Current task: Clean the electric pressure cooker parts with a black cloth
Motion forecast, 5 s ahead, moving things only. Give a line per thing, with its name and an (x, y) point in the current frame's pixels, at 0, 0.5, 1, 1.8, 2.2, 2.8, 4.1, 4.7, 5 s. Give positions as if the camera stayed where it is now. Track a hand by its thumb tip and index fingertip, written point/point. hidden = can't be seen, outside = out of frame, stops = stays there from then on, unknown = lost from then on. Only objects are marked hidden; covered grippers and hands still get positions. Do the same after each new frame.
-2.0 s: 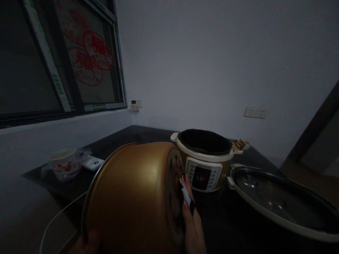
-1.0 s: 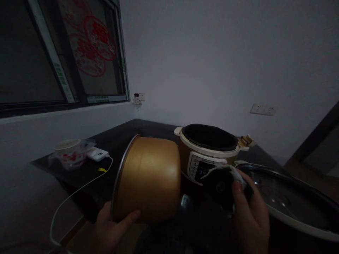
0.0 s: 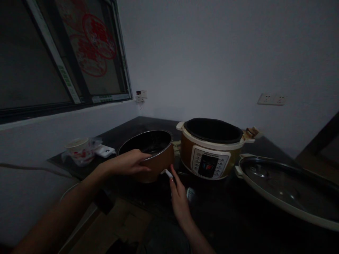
gold inner pot: (148, 155) (146, 158) (147, 158) (147, 156) (158, 160) stops
black cloth with white backing: (167, 178) (163, 179) (163, 181) (186, 191) (212, 191) (233, 204) (241, 195) (213, 209) (200, 202)
round pressure cooker lid: (290, 190) (290, 190) (290, 190) (290, 190) (290, 190) (290, 190) (294, 204) (272, 231) (257, 228)
left hand: (150, 170)/(151, 167) (148, 171)/(148, 169) (149, 173)/(150, 171) (147, 169)/(163, 156) (192, 196)/(198, 183) (225, 208)/(222, 200) (252, 195)/(249, 186) (234, 226)/(219, 201) (221, 225)/(206, 197)
right hand: (171, 176)/(171, 165) (167, 178)/(166, 168) (168, 177)/(166, 170) (193, 180)/(189, 174) (226, 186)/(218, 176) (248, 219)/(251, 196) outside outside outside

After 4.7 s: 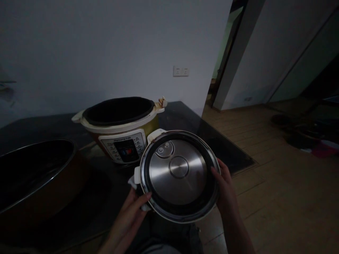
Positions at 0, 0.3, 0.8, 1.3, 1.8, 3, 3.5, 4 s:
black cloth with white backing: (137, 189) (122, 193) (103, 201) (156, 188) (168, 171) (171, 177) (172, 157) (189, 181)
round pressure cooker lid: (179, 174) (171, 179) (166, 181) stops
left hand: (153, 192)/(145, 177) (141, 201)/(133, 182) (118, 201)/(110, 189) (156, 203)/(169, 183) (172, 190)/(178, 168) (175, 204)/(178, 177) (183, 176)/(174, 151) (196, 207)/(195, 178)
right hand: (212, 166)/(214, 159) (206, 170)/(208, 158) (199, 167)/(200, 155) (199, 167)/(199, 155) (196, 169)/(199, 155) (197, 166)/(197, 154) stops

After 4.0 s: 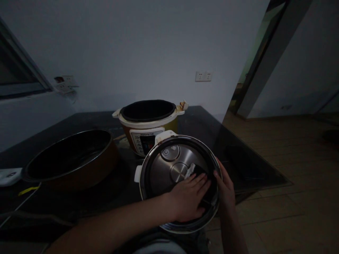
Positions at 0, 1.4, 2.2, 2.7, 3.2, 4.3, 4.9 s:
black cloth with white backing: (203, 183) (163, 166) (183, 168) (187, 171) (173, 150) (154, 182) (166, 201)
left hand: (208, 211)/(210, 182) (159, 175)/(164, 162) (182, 175)/(188, 164) (186, 174)/(191, 170) (170, 159)/(179, 149) (152, 206)/(171, 184) (152, 218)/(169, 205)

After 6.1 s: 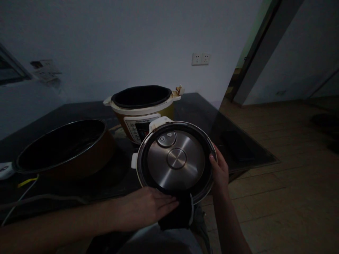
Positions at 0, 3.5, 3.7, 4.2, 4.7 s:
black cloth with white backing: (179, 210) (215, 145) (195, 127) (174, 121) (165, 125)
left hand: (165, 213)/(182, 206) (211, 141)/(218, 144) (194, 124)/(198, 125) (172, 122)/(179, 116) (164, 128)/(176, 118)
right hand: (210, 154)/(211, 145) (218, 154)/(214, 147) (213, 153)/(213, 145) stops

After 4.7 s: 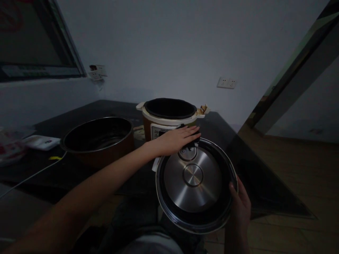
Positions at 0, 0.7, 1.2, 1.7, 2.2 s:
black cloth with white backing: (188, 140) (160, 164) (167, 160) (162, 175) (165, 190)
left hand: (185, 142)/(200, 136) (156, 176)/(172, 156) (161, 168)/(175, 158) (145, 186)/(164, 184) (163, 191)/(161, 197)

